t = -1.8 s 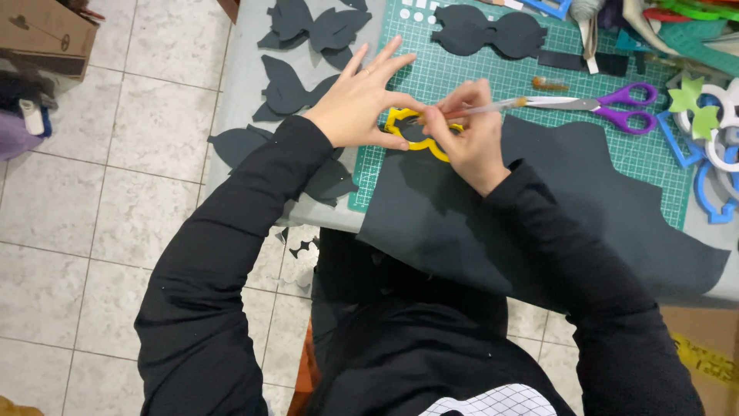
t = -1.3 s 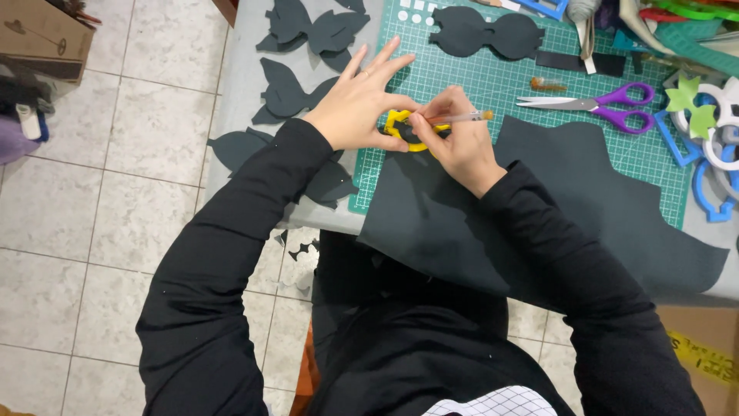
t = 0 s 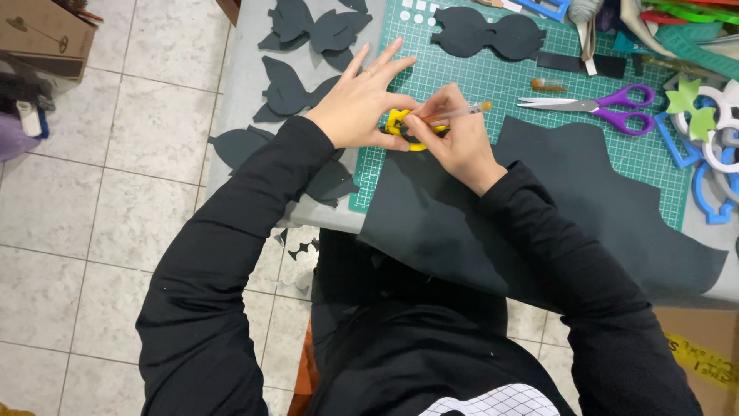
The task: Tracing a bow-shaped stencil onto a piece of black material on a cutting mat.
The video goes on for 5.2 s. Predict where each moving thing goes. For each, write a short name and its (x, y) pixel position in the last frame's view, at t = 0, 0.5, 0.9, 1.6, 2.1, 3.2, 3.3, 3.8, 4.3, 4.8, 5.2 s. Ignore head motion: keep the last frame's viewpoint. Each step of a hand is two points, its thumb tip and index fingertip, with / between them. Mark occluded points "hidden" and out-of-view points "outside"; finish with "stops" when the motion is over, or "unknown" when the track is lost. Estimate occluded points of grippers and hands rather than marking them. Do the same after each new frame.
pen with orange grip: (450, 114) (451, 114) (457, 112) (466, 116) (493, 103) (490, 124) (492, 122) (507, 122) (512, 130) (509, 122) (464, 110)
right hand: (412, 120)/(431, 109) (411, 117)/(430, 108) (417, 114)/(436, 106) (431, 114)/(451, 112) (448, 108)/(468, 104) (450, 121)/(470, 117) (452, 120)/(471, 115) (470, 120)/(491, 118) (475, 129)/(495, 127) (474, 130)/(492, 126) (429, 115)/(448, 108)

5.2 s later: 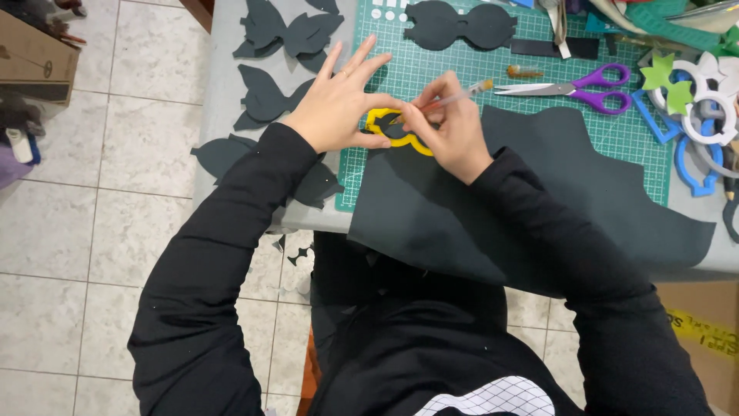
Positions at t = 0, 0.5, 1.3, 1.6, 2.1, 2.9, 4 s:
pen with orange grip: (443, 102) (434, 110) (448, 86) (459, 88) (464, 99) (486, 94) (475, 94)
right hand: (409, 110)/(427, 101) (399, 117)/(416, 107) (415, 109)/(432, 100) (422, 109)/(439, 105) (431, 117)/(448, 108) (454, 116)/(471, 107) (443, 120)/(459, 111)

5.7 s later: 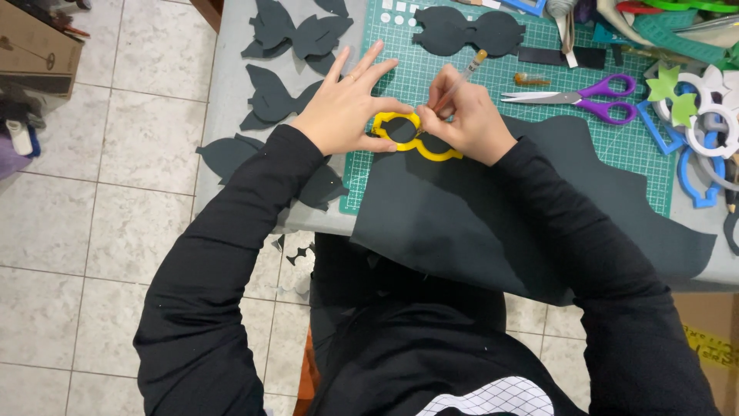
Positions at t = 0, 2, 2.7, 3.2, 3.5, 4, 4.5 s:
pen with orange grip: (453, 89) outside (711, 104) (661, 134) (632, 151) (587, 178) (571, 247)
shiny pink bow: hidden outside (621, 65) hidden hidden hidden hidden
right hand: (419, 113)/(437, 105) outside (635, 102)/(681, 72) unknown

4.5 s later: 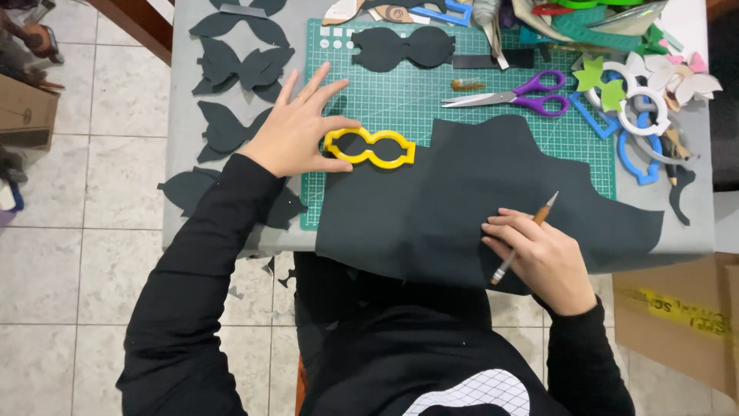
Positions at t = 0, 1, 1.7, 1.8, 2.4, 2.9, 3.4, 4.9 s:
yellow bow-shaped stencil: (369, 147) (436, 203) stops
left hand: (349, 170)/(355, 128) (408, 262)/(407, 249) outside outside outside outside (250, 104)/(229, 93) unknown
right hand: (488, 241)/(490, 229) (485, 228)/(497, 232) (494, 218)/(508, 227) (495, 218)/(506, 225) (495, 220)/(508, 226) (493, 220)/(505, 226) (494, 216)/(506, 221) (494, 210)/(505, 217)

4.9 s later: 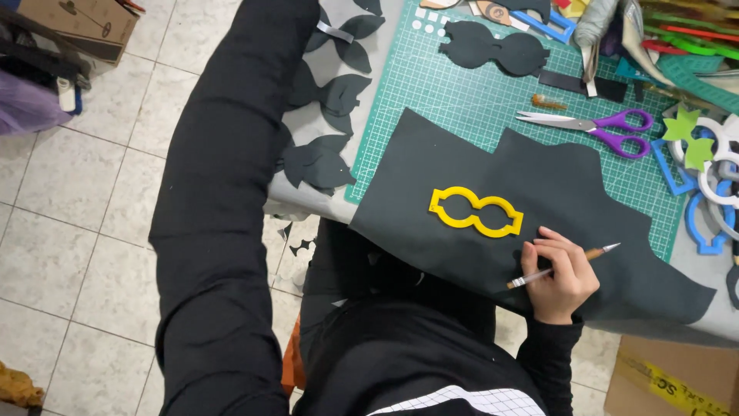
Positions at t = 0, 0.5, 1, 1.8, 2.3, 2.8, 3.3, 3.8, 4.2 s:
pen with orange grip: (562, 266) (563, 264) (563, 267) (562, 266) (561, 266) (564, 266) (564, 264) (562, 262) (571, 237)
black rounded bow cutout: (494, 49) (494, 49) (494, 49) (494, 49) (496, 42) (425, 37) (349, 31) stops
right hand: (529, 238)/(538, 247) (529, 238)/(539, 246) (530, 238)/(539, 248) (528, 236)/(537, 245) (527, 238)/(537, 247) (531, 236)/(542, 246) (531, 234)/(540, 243) (530, 232)/(539, 243) (517, 234)/(542, 204)

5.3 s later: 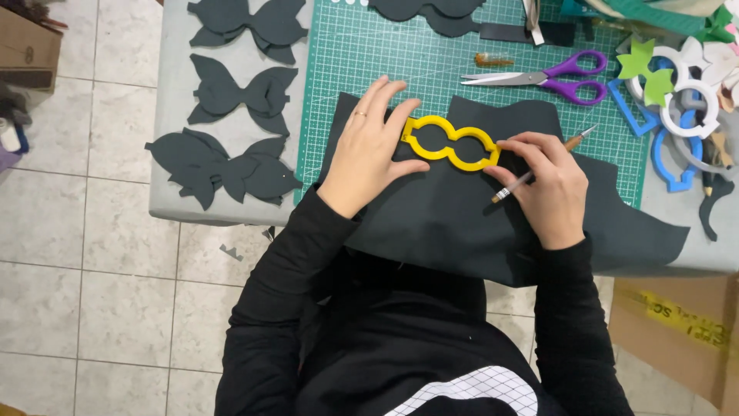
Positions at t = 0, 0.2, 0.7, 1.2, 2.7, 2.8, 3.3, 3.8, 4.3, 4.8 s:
left hand: (424, 170)/(415, 103) (425, 167)/(416, 109) (428, 161)/(421, 118) (427, 160)/(418, 119) (424, 158)/(413, 127) (425, 159)/(414, 126) (426, 159)/(413, 128) (426, 158)/(411, 129) stops

